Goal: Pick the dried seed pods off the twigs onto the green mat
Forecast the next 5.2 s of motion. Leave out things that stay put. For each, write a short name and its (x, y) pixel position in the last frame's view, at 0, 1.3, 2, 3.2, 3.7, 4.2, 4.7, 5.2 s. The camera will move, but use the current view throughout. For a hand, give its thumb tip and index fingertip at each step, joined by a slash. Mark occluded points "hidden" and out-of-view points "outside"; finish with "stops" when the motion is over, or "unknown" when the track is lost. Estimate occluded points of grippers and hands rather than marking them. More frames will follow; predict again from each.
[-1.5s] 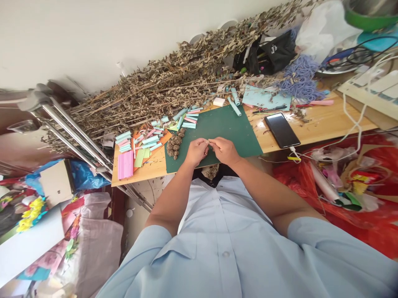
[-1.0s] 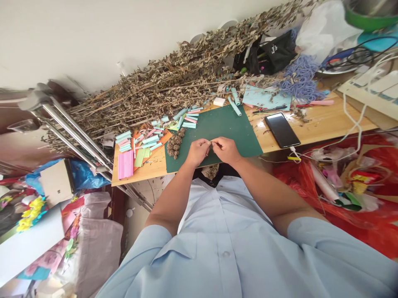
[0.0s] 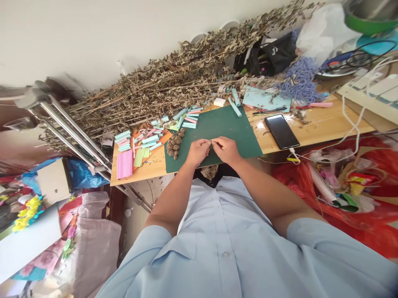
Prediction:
left hand: (211, 142)/(211, 146) (210, 143)/(208, 148) (210, 142)/(210, 147) (210, 143)/(211, 146) (209, 143)/(208, 147) (209, 138)/(210, 144) (204, 137)/(206, 142) (205, 138)/(206, 142)

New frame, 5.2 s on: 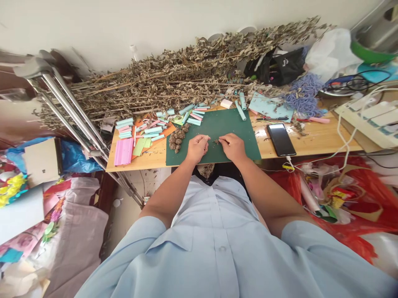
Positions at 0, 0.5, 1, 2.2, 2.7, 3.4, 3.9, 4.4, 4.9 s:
left hand: (209, 135)/(210, 140) (210, 134)/(208, 139) (209, 134)/(207, 138) (198, 126)/(201, 135) (198, 120)/(198, 135) (190, 120)/(195, 135) (191, 125)/(200, 138) (193, 128)/(203, 140) (189, 125)/(197, 137)
right hand: (221, 139)/(218, 140) (218, 143)/(217, 141) (216, 142)/(213, 141) (224, 137)/(220, 134) (223, 138)/(220, 135) (211, 148)/(209, 144) (209, 148)/(208, 146) (212, 149)/(210, 150) (215, 145)/(214, 146)

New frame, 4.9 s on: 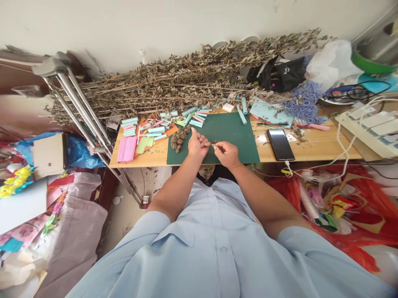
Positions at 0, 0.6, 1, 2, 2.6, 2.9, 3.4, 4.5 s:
left hand: (191, 126)/(198, 138) (215, 138)/(212, 147) (212, 141)/(210, 147) (211, 140)/(208, 146) (209, 136)/(206, 145) (210, 137)/(207, 145) (210, 137)/(206, 145) (204, 138)/(203, 143)
right hand: (215, 147)/(214, 148) (215, 144)/(213, 146) (212, 145)/(209, 145) (216, 140)/(214, 143) (209, 141)/(208, 141) (210, 142)/(206, 142) (210, 142)/(206, 143) (208, 136)/(208, 138)

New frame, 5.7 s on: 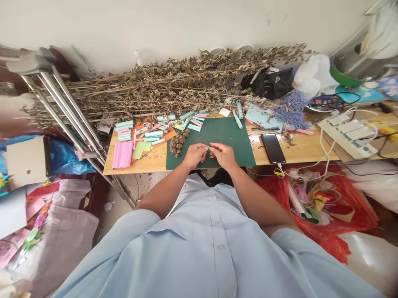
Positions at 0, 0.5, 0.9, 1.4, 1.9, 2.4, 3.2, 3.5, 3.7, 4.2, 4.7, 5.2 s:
right hand: (210, 148)/(209, 145) (213, 151)/(211, 152) (216, 146)/(212, 147) (214, 149)/(209, 149) (215, 151)/(212, 152) (215, 149)/(211, 149) (215, 150)/(212, 152) (215, 150)/(213, 152) (217, 147)/(214, 148) (215, 150)/(212, 151) (215, 151)/(214, 153) (216, 148)/(213, 149)

